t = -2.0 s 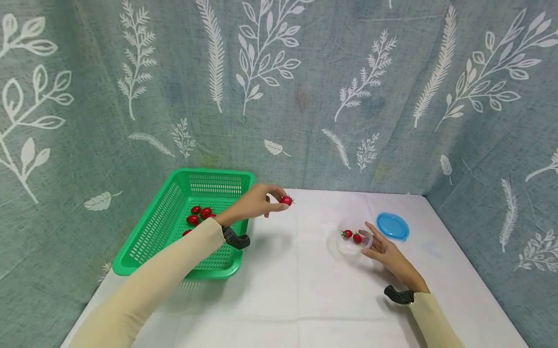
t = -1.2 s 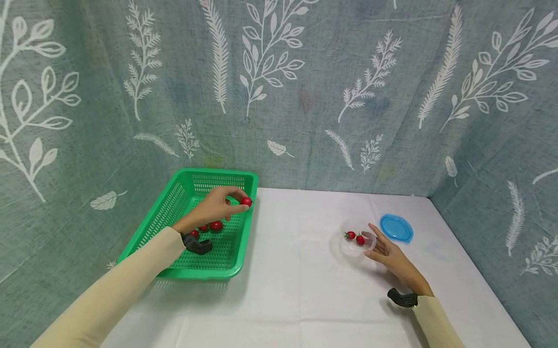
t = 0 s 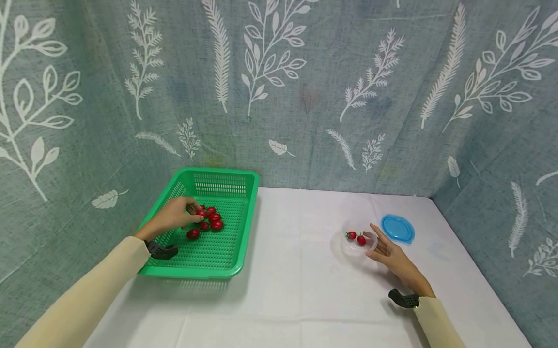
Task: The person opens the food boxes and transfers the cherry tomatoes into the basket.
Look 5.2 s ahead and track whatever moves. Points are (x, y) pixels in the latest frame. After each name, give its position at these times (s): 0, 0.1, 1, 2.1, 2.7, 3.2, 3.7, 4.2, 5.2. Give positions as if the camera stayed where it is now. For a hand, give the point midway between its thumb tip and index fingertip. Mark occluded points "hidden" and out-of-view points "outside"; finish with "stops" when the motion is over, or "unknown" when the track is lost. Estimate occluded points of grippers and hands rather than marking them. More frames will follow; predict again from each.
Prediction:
red cherry tomato: (201, 215) (198, 216) (191, 224) stops
left hand: (193, 215) (190, 216) (187, 215) (260, 200) (302, 211) (333, 223) (344, 231) (346, 234) (343, 245)

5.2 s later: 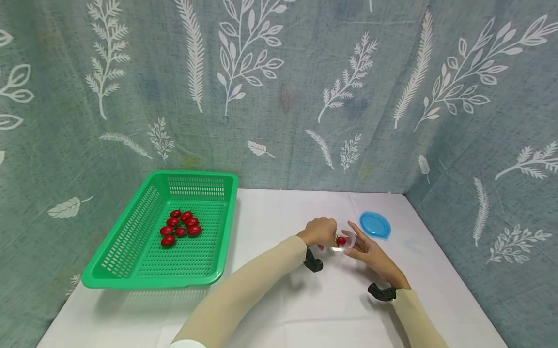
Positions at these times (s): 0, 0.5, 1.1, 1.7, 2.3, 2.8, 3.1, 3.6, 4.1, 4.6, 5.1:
red cherry tomato: (334, 235) (336, 236) (337, 229) (326, 220) (308, 212) (295, 206) (281, 202) (257, 199) (230, 200) (205, 209) (188, 223)
left hand: (324, 245) (327, 241) (328, 230) (318, 224) (300, 216) (285, 210) (273, 206) (248, 203) (223, 203) (198, 212) (180, 225)

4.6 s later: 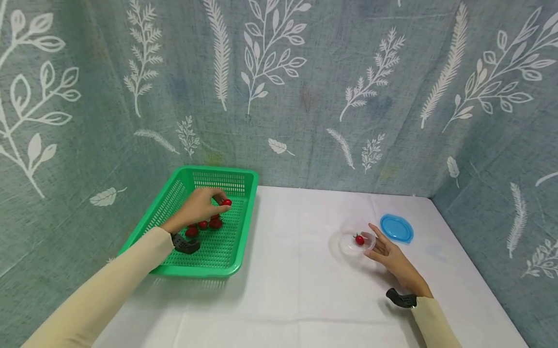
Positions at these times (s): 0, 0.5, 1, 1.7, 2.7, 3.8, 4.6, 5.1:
red cherry tomato: (226, 203) (210, 216) (208, 223) (218, 250) stops
left hand: (220, 206) (202, 218) (201, 224) (233, 202) (304, 208) (343, 231) (349, 238) (347, 243)

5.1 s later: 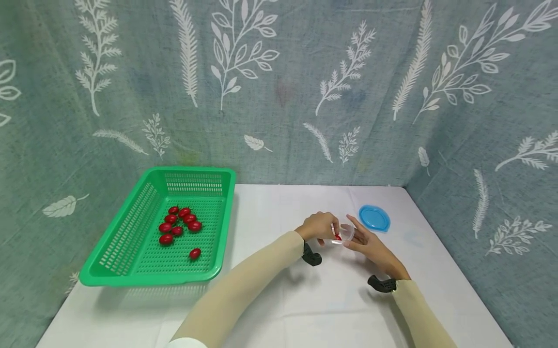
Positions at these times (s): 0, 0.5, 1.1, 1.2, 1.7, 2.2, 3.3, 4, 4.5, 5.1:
red cherry tomato: (337, 237) (337, 238) (338, 232) (337, 229) (333, 220) (322, 213) (280, 204) (245, 194) (220, 199) (208, 217)
left hand: (327, 237) (328, 237) (328, 233) (328, 229) (324, 224) (312, 217) (271, 208) (238, 196) (212, 202) (199, 221)

